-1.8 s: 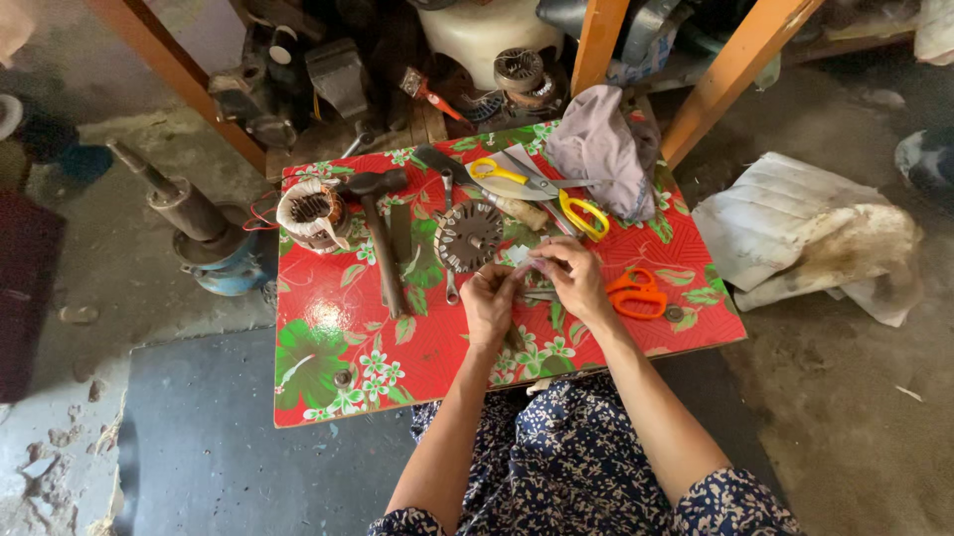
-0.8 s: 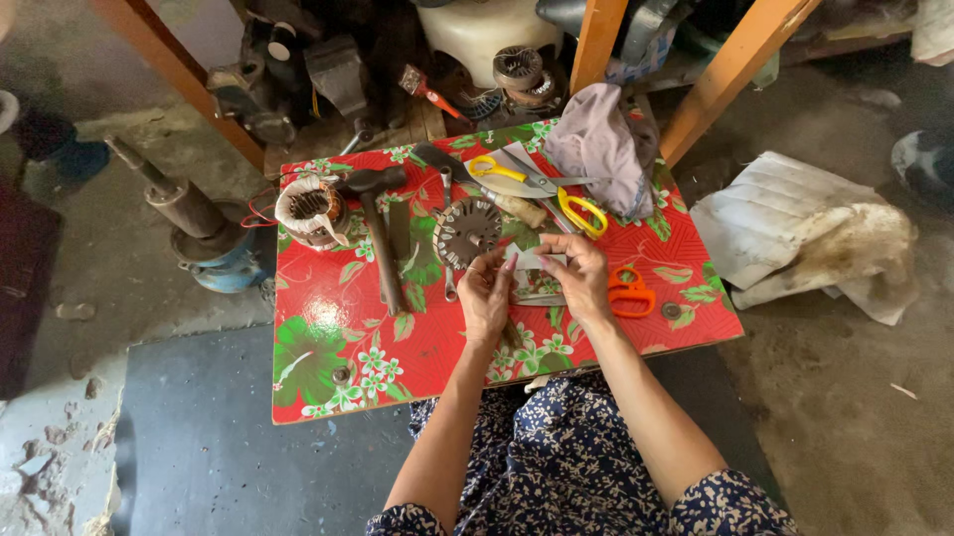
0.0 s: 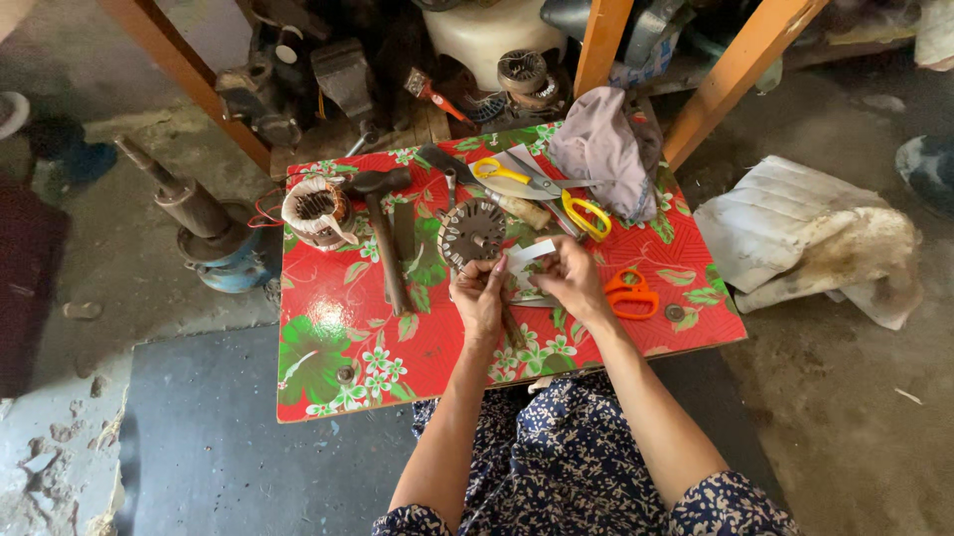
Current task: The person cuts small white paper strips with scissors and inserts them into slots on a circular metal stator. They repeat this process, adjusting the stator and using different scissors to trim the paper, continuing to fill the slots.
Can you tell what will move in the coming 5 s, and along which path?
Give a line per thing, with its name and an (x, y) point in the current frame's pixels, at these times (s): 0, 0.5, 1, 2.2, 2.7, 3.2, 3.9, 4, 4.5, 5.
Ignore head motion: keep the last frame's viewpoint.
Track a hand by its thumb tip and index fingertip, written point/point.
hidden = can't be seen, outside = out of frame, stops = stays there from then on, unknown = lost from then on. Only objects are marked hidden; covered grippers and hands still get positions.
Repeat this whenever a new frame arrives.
right hand: (528, 278)/(535, 243) (511, 268)/(531, 252) (529, 255)/(539, 255) (527, 258)/(532, 254) (587, 230)/(580, 220) (531, 261)/(533, 254) (529, 258)/(527, 258) stops

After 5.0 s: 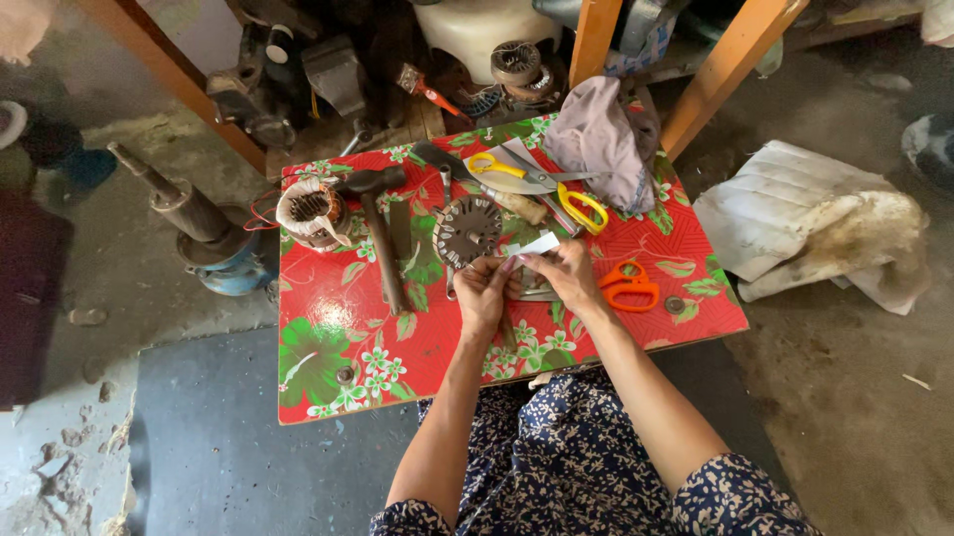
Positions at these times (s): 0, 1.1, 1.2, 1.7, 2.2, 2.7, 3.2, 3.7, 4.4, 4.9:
orange-handled scissors: (607, 289) (591, 317) (597, 320) (593, 322) (558, 309) (555, 308) (554, 307) (554, 307) (558, 310) (579, 311)
right hand: (524, 259)/(522, 252) (632, 339)/(622, 315) (636, 344)/(629, 318) (604, 339)/(601, 333) (562, 327)/(566, 326) (559, 326)/(566, 322) (558, 322)/(565, 321) (557, 322)/(565, 322) (563, 324)/(569, 321) (591, 330)/(586, 320)

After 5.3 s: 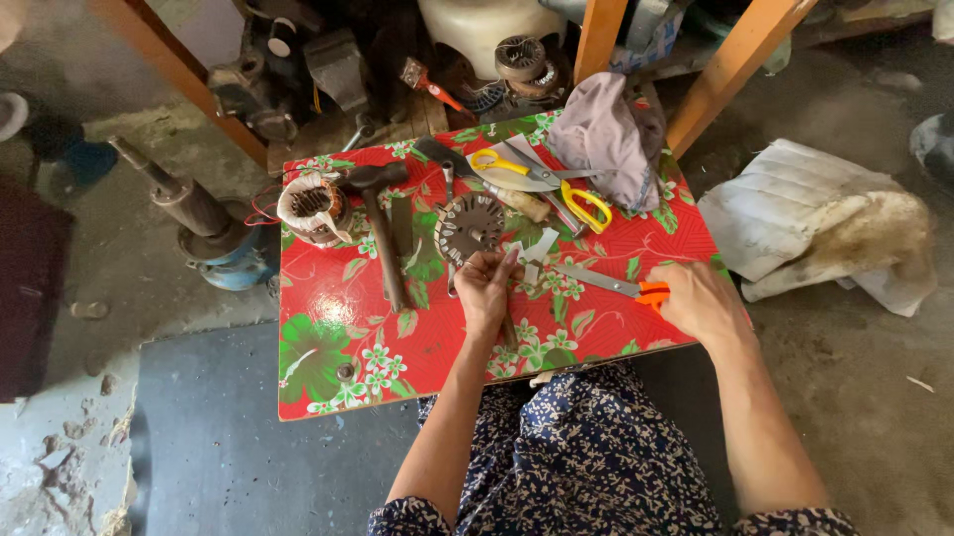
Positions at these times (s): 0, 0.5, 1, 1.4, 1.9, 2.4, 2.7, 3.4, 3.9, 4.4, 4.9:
white paper strip: (541, 244) (541, 244) (541, 244) (541, 244) (541, 244) (541, 244) (541, 244) (538, 266) (532, 256) stops
right hand: (667, 294)/(651, 276) (549, 264)/(548, 233) (539, 259)/(554, 235) (541, 260)/(553, 236) (533, 255)/(531, 249) (537, 250)/(537, 249) (530, 306)/(534, 281) (537, 281)/(555, 248) (542, 253)/(548, 252) (552, 249)/(551, 251) (536, 258)/(540, 253)

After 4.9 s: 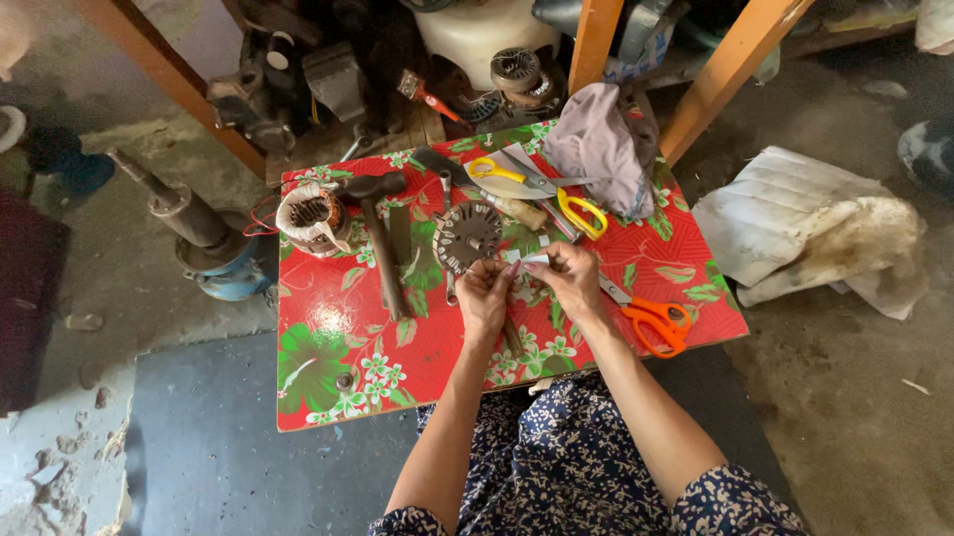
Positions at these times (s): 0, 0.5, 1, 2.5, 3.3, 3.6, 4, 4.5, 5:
orange-handled scissors: (628, 304) (628, 304) (628, 304) (627, 307) (588, 331) (585, 329) (559, 314) stops
right hand: (532, 267)/(536, 261) (532, 263)/(534, 257) (533, 264)/(534, 257) (645, 325)/(638, 299) (607, 354)/(604, 328) (588, 350)/(600, 347) (565, 329)/(570, 330) stops

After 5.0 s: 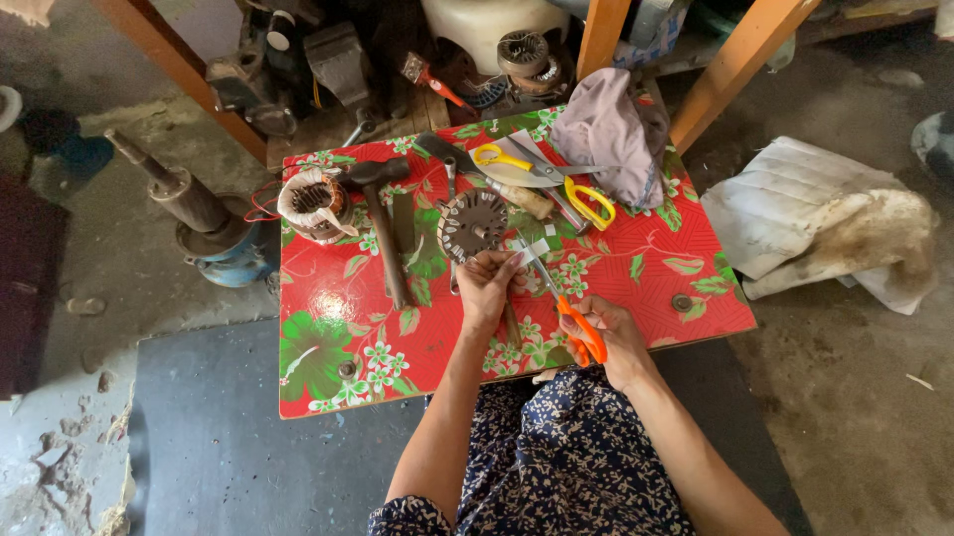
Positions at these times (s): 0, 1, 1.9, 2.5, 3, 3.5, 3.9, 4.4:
orange-handled scissors: (562, 302) (564, 307) (637, 278) stops
left hand: (516, 257)/(518, 260) (518, 257)/(519, 260) (520, 260)/(514, 240) (511, 263)/(515, 248) (522, 259)/(520, 244) (516, 252)/(517, 253) (514, 254)/(514, 241) (519, 252)/(521, 253)
right hand: (567, 319)/(576, 324) (574, 324)/(575, 317) (669, 282)/(661, 263) (540, 259)/(530, 242) (543, 244)/(534, 233) (529, 264)/(524, 235) (528, 263)/(527, 241) (530, 254)/(530, 251)

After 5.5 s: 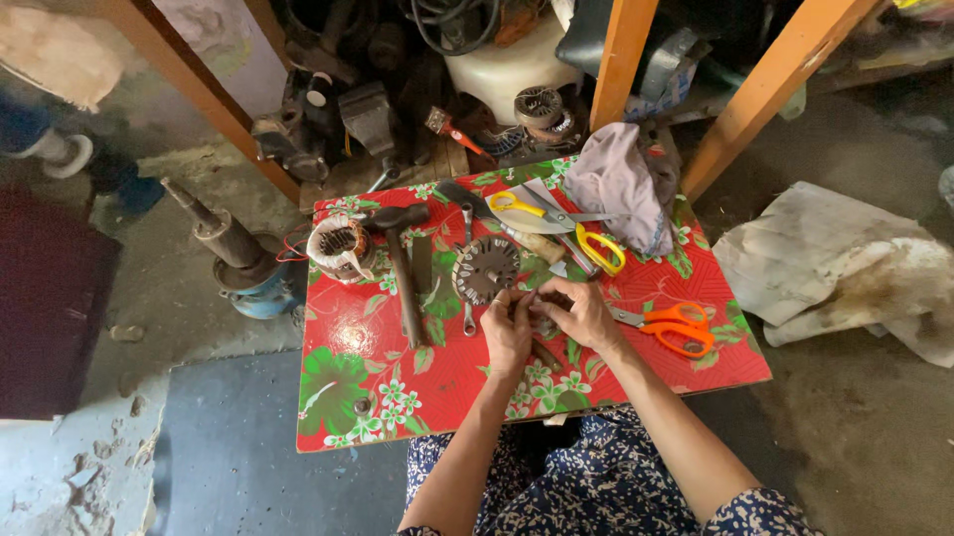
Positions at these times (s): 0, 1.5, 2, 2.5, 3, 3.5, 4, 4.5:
left hand: (529, 295)/(530, 298) (514, 298)/(513, 286) (485, 275)/(446, 252) (486, 280)/(468, 278) (485, 280)/(467, 286) (484, 279)/(470, 283) (485, 276)/(467, 284) (488, 272)/(474, 264)
right hand: (539, 304)/(541, 293) (531, 272)/(530, 265) (495, 249)/(496, 246) stops

